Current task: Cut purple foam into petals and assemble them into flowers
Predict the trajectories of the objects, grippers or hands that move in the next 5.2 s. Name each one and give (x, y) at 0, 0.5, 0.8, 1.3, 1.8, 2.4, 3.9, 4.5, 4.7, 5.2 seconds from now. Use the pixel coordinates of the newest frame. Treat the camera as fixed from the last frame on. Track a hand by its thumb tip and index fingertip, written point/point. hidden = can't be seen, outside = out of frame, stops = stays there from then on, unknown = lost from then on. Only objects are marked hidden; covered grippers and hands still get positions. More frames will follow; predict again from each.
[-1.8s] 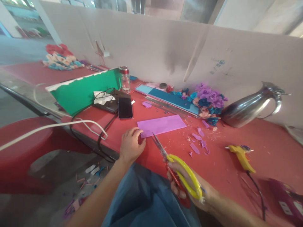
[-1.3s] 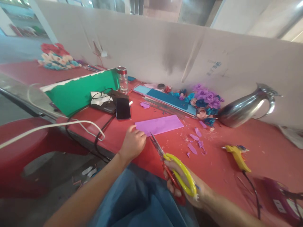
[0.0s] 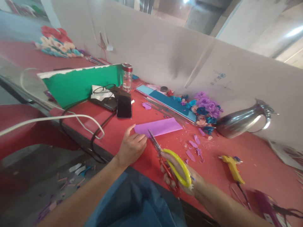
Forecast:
yellow and red scissors: (167, 160) (165, 159) (164, 159) (164, 153) (164, 151) (159, 146) (206, 170) (202, 164) (204, 163) (204, 162)
long purple foam strip: (158, 127) (157, 127) (156, 126) (155, 126) (154, 124) (153, 123) (179, 129) stops
purple foam rectangle: hidden hidden hidden hidden hidden hidden (151, 139) (155, 141) (155, 141) (163, 145)
narrow purple foam scrap: hidden hidden hidden hidden hidden hidden (161, 148) (167, 148) (186, 147) (190, 153)
left hand: (145, 140)/(147, 142) (145, 140)/(146, 142) (145, 140)/(146, 144) (144, 139)/(147, 142) (144, 139)/(147, 142) (144, 139)/(147, 140) (152, 145)/(157, 144) (158, 147)/(157, 149) (176, 147)/(176, 148) (156, 136)/(159, 135)
right hand: (162, 154)/(158, 156) (161, 152)/(160, 160) (160, 153)/(161, 162) (160, 146)/(158, 154) (159, 146)/(158, 152) (154, 140)/(155, 148) (198, 167)/(198, 162) (200, 166)/(202, 158) stops

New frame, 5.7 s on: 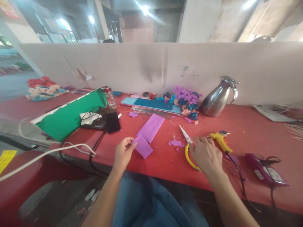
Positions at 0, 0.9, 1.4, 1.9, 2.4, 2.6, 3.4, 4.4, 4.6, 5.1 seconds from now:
yellow and red scissors: (192, 147) (193, 147) (193, 147) (193, 147) (193, 147) (193, 147) (192, 143) (164, 150) (164, 148) (162, 147)
purple foam rectangle: (143, 146) (147, 134) (146, 135) (147, 135) (149, 135) (148, 136) (142, 131) (138, 132) stops
left hand: (137, 143)/(135, 141) (139, 134)/(139, 136) (139, 134)/(138, 136) (140, 134)/(139, 134) (144, 139)/(149, 140) (152, 141)/(150, 138) (145, 140)/(149, 140) (142, 141)/(146, 138) stops
right hand: (189, 143)/(190, 140) (151, 135)/(151, 132) (151, 136)/(151, 133) (153, 134)/(151, 132) (153, 135)/(152, 131) (168, 134)/(168, 130) (190, 149)/(188, 141) (161, 145)/(164, 156) (161, 143)/(163, 152) (158, 143)/(162, 154)

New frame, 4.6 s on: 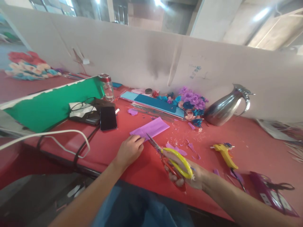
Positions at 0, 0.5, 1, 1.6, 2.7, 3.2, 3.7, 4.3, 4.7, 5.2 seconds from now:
yellow and red scissors: (168, 160) (165, 158) (163, 159) (162, 154) (157, 150) (157, 149) (162, 151) (200, 138) (196, 136) (209, 137)
long purple foam strip: (151, 129) (151, 129) (149, 129) (150, 130) (151, 129) (152, 129) (158, 128) (155, 127) (154, 99) (155, 102)
narrow purple foam scrap: (170, 146) (170, 146) (170, 146) (170, 146) (170, 146) (170, 146) (170, 146) (170, 146) (170, 146) (178, 151)
left hand: (140, 143)/(145, 140) (140, 143)/(145, 139) (140, 144)/(145, 140) (140, 144)/(145, 141) (140, 143)/(145, 140) (140, 144)/(145, 140) (138, 143)/(140, 140) (144, 124)/(145, 123) (149, 93)/(150, 91) (181, 155)/(184, 153)
right hand: (164, 152)/(165, 163) (161, 151)/(163, 165) (158, 158)/(163, 165) (157, 150)/(162, 163) (150, 142)/(154, 156) (149, 141)/(151, 152) (159, 145)/(159, 155) (192, 131)/(190, 136) (188, 131)/(187, 133) (201, 132)/(199, 133)

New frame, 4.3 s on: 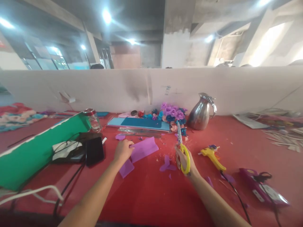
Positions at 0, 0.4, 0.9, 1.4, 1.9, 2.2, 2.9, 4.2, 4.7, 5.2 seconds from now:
yellow and red scissors: (182, 150) (180, 150) (190, 147) (188, 146) (180, 150) (184, 147) (238, 158) (195, 166) stops
long purple foam strip: (144, 149) (141, 121) (142, 124) stops
purple foam petal: hidden (147, 140) (147, 140) (147, 140) (149, 140) (167, 137) hidden (142, 150) stops
narrow purple foam scrap: (164, 167) (164, 167) (171, 168) hidden hidden hidden hidden hidden hidden hidden
left hand: (133, 148)/(134, 147) (134, 117)/(134, 115) (172, 172)/(176, 168) (145, 137)/(146, 138) (150, 144)/(151, 142) (171, 138)/(169, 137) (148, 130)/(149, 129) (130, 167)/(135, 166) (115, 206)/(121, 200) outside
right hand: (174, 145)/(176, 149) (173, 146)/(174, 147) (183, 144)/(184, 144) (182, 144)/(182, 143) (176, 151)/(176, 147) (179, 146)/(177, 144) (222, 157)/(222, 147) (149, 173)/(142, 156) (147, 151)/(146, 148) (140, 155)/(142, 149)

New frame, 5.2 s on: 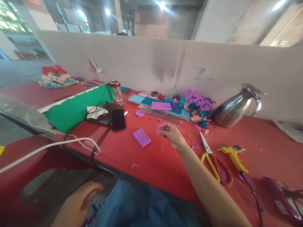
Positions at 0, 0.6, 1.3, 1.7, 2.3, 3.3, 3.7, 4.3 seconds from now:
purple foam rectangle: (142, 137) (142, 137) (142, 137) (142, 137) (149, 138) (169, 135) (172, 128) (174, 127)
purple foam petal: (160, 129) (156, 133) (152, 122) (153, 116) stops
left hand: (107, 184)/(109, 179) (157, 127)/(156, 130) (151, 122)/(154, 120) (153, 122)/(155, 118) (145, 133)/(144, 134) (161, 136)/(159, 135) (168, 132)/(167, 131) (170, 130)/(170, 131)
right hand: (159, 132)/(161, 128) (158, 135)/(158, 133) (165, 135)/(162, 134) (165, 135)/(162, 134) (160, 138)/(158, 137) (178, 144)/(169, 140) (171, 134)/(171, 134) (172, 131)/(174, 132)

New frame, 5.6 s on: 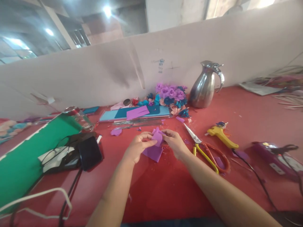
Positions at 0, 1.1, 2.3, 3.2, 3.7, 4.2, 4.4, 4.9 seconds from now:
left hand: (157, 141)/(154, 142) (156, 139)/(152, 135) (156, 141)/(155, 137) (155, 139)/(155, 135) (154, 139)/(155, 135) (155, 139)/(156, 136) stops
right hand: (158, 134)/(158, 135) (157, 138)/(157, 133) (156, 138)/(156, 131) (155, 139)/(155, 134) stops

